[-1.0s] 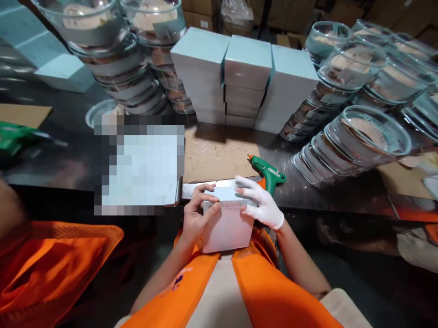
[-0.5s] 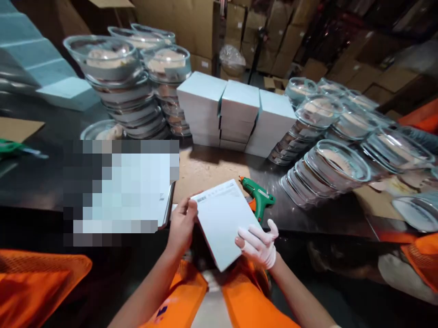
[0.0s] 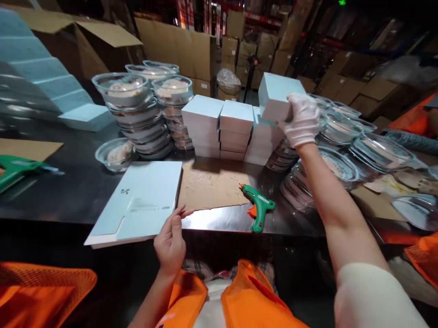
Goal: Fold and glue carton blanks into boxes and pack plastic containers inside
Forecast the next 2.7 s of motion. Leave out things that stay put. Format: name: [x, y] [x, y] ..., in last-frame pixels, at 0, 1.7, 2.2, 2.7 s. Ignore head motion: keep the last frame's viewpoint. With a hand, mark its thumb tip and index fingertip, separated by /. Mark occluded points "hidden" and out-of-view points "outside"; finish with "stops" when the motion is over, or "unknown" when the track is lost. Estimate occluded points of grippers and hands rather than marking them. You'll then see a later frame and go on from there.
light blue folded carton box: [281, 97] [271, 121] stops
light blue carton blank: [140, 200] [177, 265] [201, 250] [224, 234]
right hand: [278, 126]/[286, 102] [211, 259]/[207, 254] [247, 250]/[241, 240] [245, 233]/[239, 217]

